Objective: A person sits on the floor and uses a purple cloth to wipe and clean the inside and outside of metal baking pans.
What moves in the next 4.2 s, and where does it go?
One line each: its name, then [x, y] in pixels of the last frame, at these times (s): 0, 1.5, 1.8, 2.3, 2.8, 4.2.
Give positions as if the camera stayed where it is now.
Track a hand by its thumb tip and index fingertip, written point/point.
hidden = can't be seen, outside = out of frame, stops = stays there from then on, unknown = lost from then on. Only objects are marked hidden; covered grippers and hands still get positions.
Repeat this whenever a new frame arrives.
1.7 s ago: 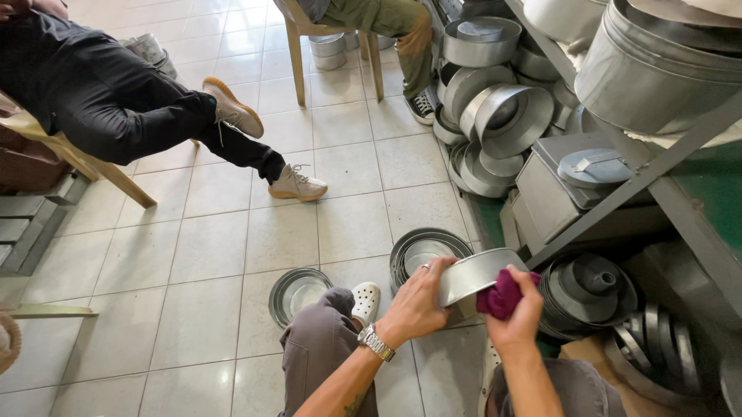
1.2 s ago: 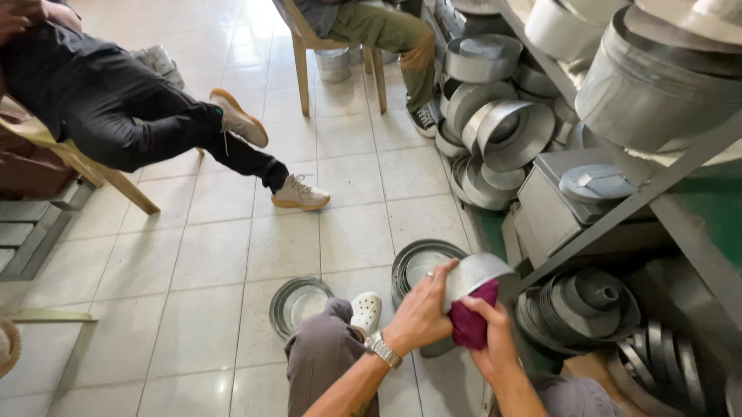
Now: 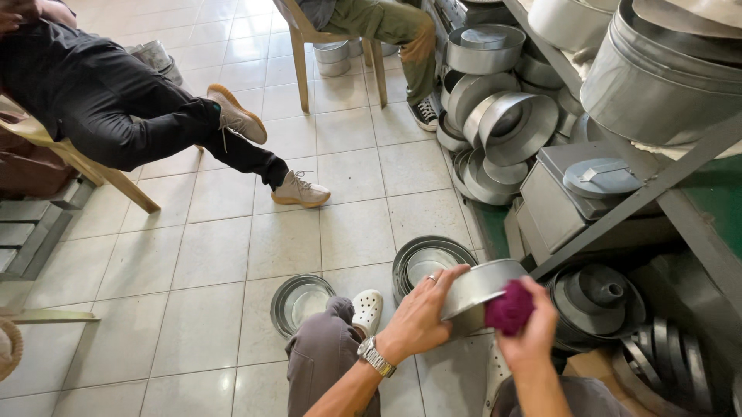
purple cloth: [509, 308] [509, 308] [517, 306] [477, 317] [500, 306] [494, 329]
left hand: [445, 325]/[466, 269] [467, 334]/[476, 275] [449, 334]/[473, 274] [461, 321]/[466, 264] [455, 327]/[462, 271] [460, 318]/[469, 283]
right hand: [513, 282]/[517, 283] [523, 284]/[522, 287] [524, 280]/[522, 281] [491, 282]/[491, 289] [510, 280]/[506, 281] [474, 307]/[487, 315]

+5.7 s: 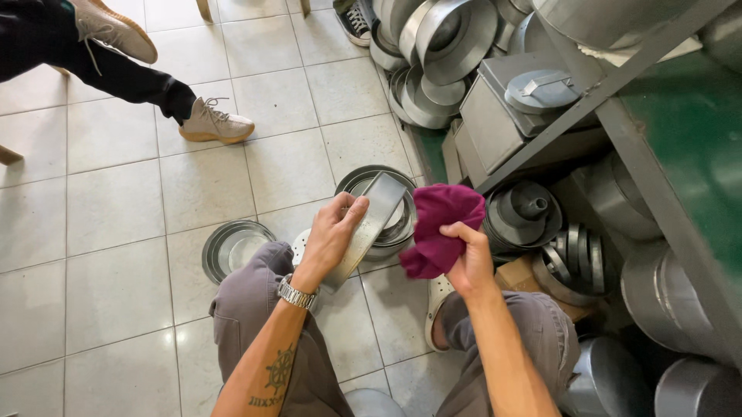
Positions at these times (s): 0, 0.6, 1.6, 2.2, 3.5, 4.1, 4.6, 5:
round metal baking pan: [369, 226] [372, 229] [360, 226] [372, 228] [399, 245] [404, 236] [411, 245] [410, 248]
purple cloth: [443, 226] [397, 245] [400, 240] [390, 234] [421, 218] [417, 210] [443, 209] [438, 208]
left hand: [369, 200]/[367, 217] [369, 207]/[371, 216] [363, 203]/[361, 213] [366, 209]/[362, 226] [386, 207]/[377, 237] [385, 204]/[383, 232] [395, 215]/[399, 243] [403, 221]/[392, 248]
right hand: [440, 234]/[449, 212] [392, 263]/[382, 221] [394, 250]/[404, 221] [402, 266]/[386, 231] [414, 261]/[398, 234] [403, 262]/[389, 230] [467, 228]/[441, 195] [452, 241]/[433, 209]

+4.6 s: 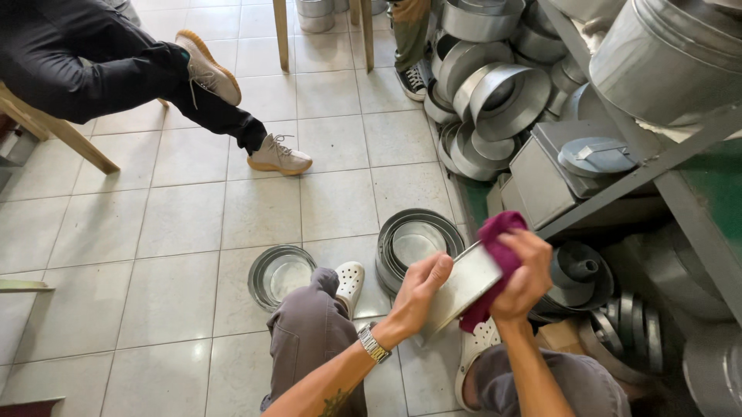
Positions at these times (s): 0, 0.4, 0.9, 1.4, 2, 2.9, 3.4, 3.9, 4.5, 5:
round metal baking pan: [461, 287] [461, 290] [497, 276] [462, 294] [481, 287] [477, 288] [462, 277] [451, 267] [458, 278] [452, 274]
purple cloth: [496, 257] [492, 255] [508, 301] [487, 268] [487, 264] [541, 315] [516, 325] [441, 333] [525, 254] [518, 270]
left hand: [449, 256]/[448, 284] [458, 263]/[443, 288] [457, 289]/[473, 283] [454, 270]/[450, 289] [460, 266]/[452, 296] [449, 270]/[422, 293] [415, 211]/[418, 210] [429, 242]/[432, 201] [441, 254]/[445, 211] [432, 249]/[429, 206]
right hand: [520, 277]/[494, 243] [505, 288]/[486, 255] [544, 260]/[526, 248] [494, 300]/[481, 276] [487, 300]/[466, 277] [538, 244]/[510, 252] [508, 270]/[500, 269] [435, 326]/[418, 289] [526, 277]/[525, 243] [523, 284]/[512, 258]

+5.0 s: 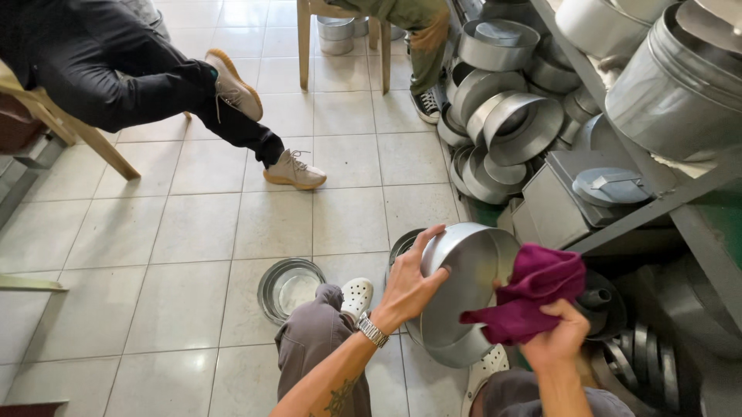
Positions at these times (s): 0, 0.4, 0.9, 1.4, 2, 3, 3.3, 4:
round metal baking pan: [467, 294] [468, 285] [472, 288] [465, 287] [481, 290] [490, 261] [468, 262] [479, 278]
purple cloth: [531, 294] [509, 279] [466, 307] [483, 300] [493, 315] [461, 300] [435, 321] [496, 296]
left hand: [448, 268]/[446, 226] [456, 265]/[451, 225] [468, 274]/[452, 229] [465, 268]/[448, 232] [491, 310]/[482, 258] [487, 236]/[472, 204] [463, 236]/[448, 207] [482, 274]/[467, 237]
right hand: [536, 308]/[525, 282] [517, 291]/[516, 262] [472, 294]/[467, 273] [482, 302]/[491, 287] [519, 271]/[494, 265] [448, 295]/[454, 292] [456, 330]/[432, 328] [518, 258]/[510, 255]

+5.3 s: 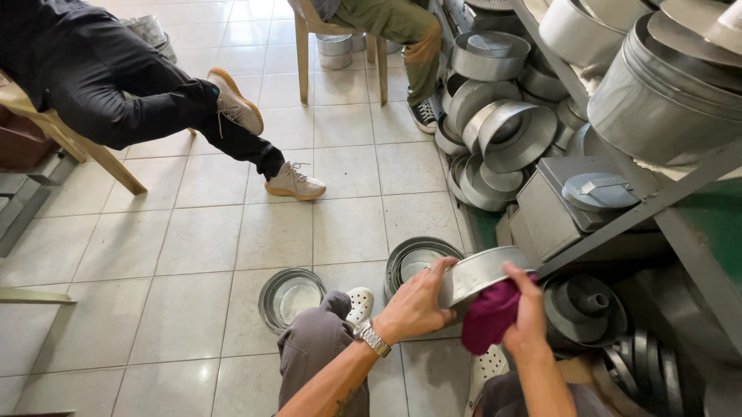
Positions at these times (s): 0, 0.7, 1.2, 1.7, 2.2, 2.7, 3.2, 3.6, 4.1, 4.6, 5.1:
round metal baking pan: [481, 287] [476, 284] [462, 288] [469, 296] [475, 286] [450, 266] [455, 288] [465, 268] [466, 260] [458, 264] [450, 248]
purple cloth: [490, 315] [486, 317] [476, 316] [486, 308] [459, 317] [438, 334] [494, 278] [487, 256] [432, 275] [428, 247] [414, 234]
left hand: [453, 313]/[458, 261] [480, 286]/[476, 222] [462, 293]/[458, 236] [454, 294]/[456, 250] [460, 280]/[447, 237] [434, 260]/[419, 220] [440, 264]/[429, 229] [425, 242]/[417, 208] [410, 230]/[406, 203] [405, 235]/[401, 204] [391, 228]/[385, 197]
right hand: [507, 264]/[509, 265] [488, 271]/[496, 272] [476, 274]/[476, 281] [499, 270]/[500, 267] [452, 290]/[453, 276] [420, 330]/[414, 327] [513, 269]/[515, 253] [506, 274]/[510, 245] [436, 261]/[421, 244] [418, 250]/[411, 217] [438, 238]/[420, 217]

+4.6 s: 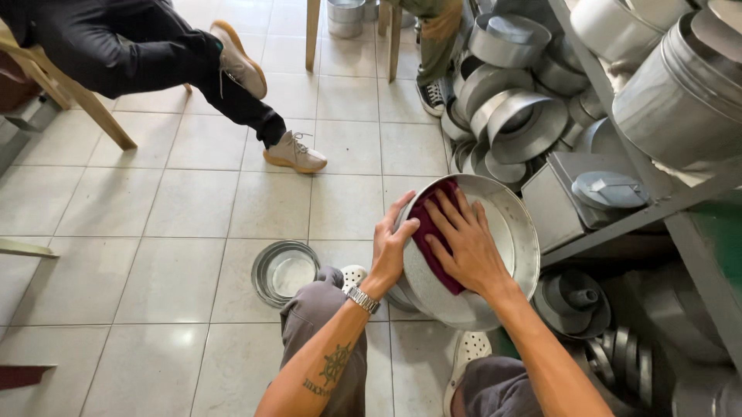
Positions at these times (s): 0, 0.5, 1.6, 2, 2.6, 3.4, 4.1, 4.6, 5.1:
round metal baking pan: [468, 251] [462, 235] [469, 235] [467, 239] [471, 252] [476, 244] [462, 240] stops
purple cloth: [438, 232] [429, 218] [451, 324] [436, 299] [437, 323] [443, 306] [437, 297] stops
left hand: [418, 217]/[415, 186] [405, 209]/[399, 177] [436, 229]/[425, 190] [443, 229]/[421, 193] [438, 228]/[428, 196] [451, 248]/[420, 204] [430, 213]/[412, 183] [431, 206]/[412, 179] [432, 203]/[415, 179]
right hand: [428, 233]/[424, 200] [453, 224]/[438, 201] [434, 314]/[426, 289] [431, 297]/[431, 285] [435, 328]/[429, 295] [441, 317]/[439, 294] [446, 323]/[433, 292] [446, 308]/[435, 290] [447, 311]/[438, 296]

